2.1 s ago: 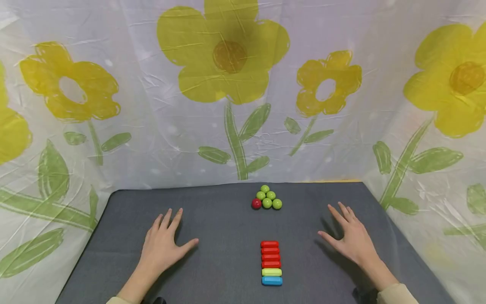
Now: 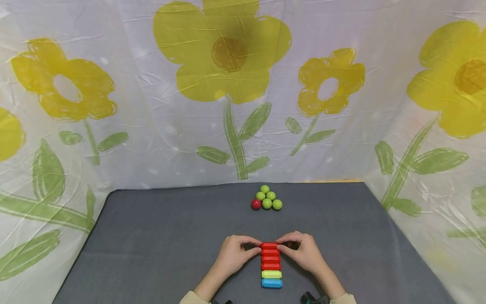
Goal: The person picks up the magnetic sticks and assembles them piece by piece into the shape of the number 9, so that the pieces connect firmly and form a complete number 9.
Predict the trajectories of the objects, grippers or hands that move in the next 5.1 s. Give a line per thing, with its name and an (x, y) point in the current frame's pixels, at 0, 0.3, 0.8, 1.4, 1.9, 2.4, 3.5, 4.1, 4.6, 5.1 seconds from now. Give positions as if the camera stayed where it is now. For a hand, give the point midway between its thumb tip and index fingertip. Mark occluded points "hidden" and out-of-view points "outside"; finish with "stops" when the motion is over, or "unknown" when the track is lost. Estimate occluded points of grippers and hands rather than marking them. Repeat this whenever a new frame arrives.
red magnetic stick: (270, 246) (269, 245) (268, 244) (265, 233) stops
green magnetic ball: (277, 204) (277, 204) (277, 204) (277, 204) (277, 204) (277, 204) (277, 204) (277, 204) (277, 207) (279, 218)
left hand: (256, 244) (256, 243) (257, 241) (254, 229) stops
right hand: (269, 242) (270, 243) (268, 242) (265, 232) (264, 227) (263, 227) (276, 200) (271, 204) (271, 206) (272, 217)

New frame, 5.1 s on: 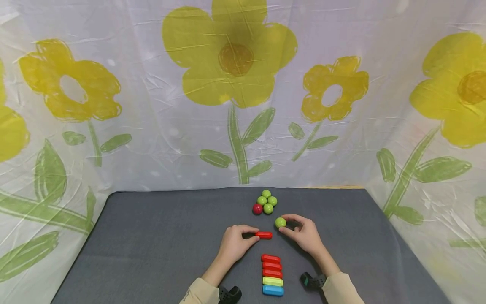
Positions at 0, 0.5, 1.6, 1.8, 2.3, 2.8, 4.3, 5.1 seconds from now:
green magnetic ball: (280, 223) (281, 229) (280, 232) stops
left hand: (254, 232) (253, 232) (254, 230) (254, 230) (254, 230) (254, 230) (246, 206) (253, 206)
right hand: (274, 222) (274, 228) (273, 231) stops

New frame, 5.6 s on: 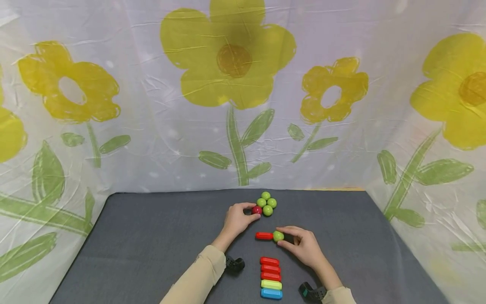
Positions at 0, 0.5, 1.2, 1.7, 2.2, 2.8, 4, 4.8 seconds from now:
red magnetic ball: (257, 211) (252, 215) (248, 227) (251, 233) stops
left hand: (253, 209) (248, 214) (244, 226) (247, 230) (246, 231) (246, 227) (259, 256) (261, 258)

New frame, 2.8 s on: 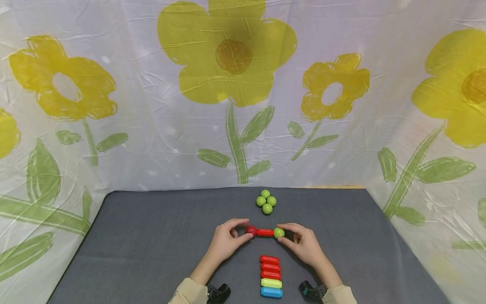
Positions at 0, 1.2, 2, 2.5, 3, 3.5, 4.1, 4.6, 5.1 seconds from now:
red magnetic stick: (270, 259) (270, 259) (270, 260) (265, 255) (248, 243) (242, 239) (244, 241) (251, 244) (251, 244)
left hand: (245, 226) (259, 254) (261, 257) (255, 252) (238, 242) (233, 238) (238, 244) (247, 249) (244, 235)

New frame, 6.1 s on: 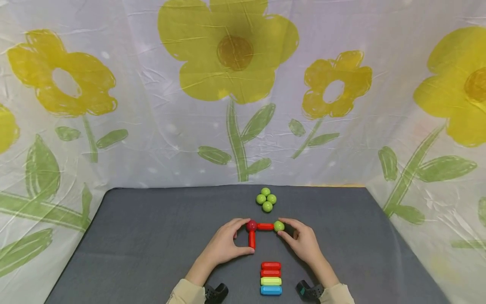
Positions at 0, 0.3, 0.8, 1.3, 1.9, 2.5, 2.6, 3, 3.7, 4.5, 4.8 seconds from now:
green magnetic ball: (267, 206) (267, 206) (267, 206) (267, 206) (267, 207) (268, 207) (269, 208) (271, 214) (263, 246) (259, 252) (259, 252)
right hand: (271, 225) (272, 225) (274, 220) (270, 206) (262, 205) (263, 206) (264, 206) (265, 214) (258, 245) (254, 248) (254, 249)

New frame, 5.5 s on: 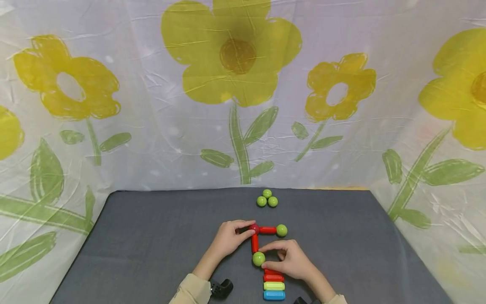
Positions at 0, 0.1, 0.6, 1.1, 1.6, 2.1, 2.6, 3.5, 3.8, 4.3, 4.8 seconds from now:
left hand: (250, 225) (250, 225) (250, 224) (248, 224) (251, 238) stops
right hand: (254, 256) (253, 256) (252, 254) (269, 233) (274, 229) (274, 227) (273, 228) (273, 228) (274, 228) (279, 224) (273, 256)

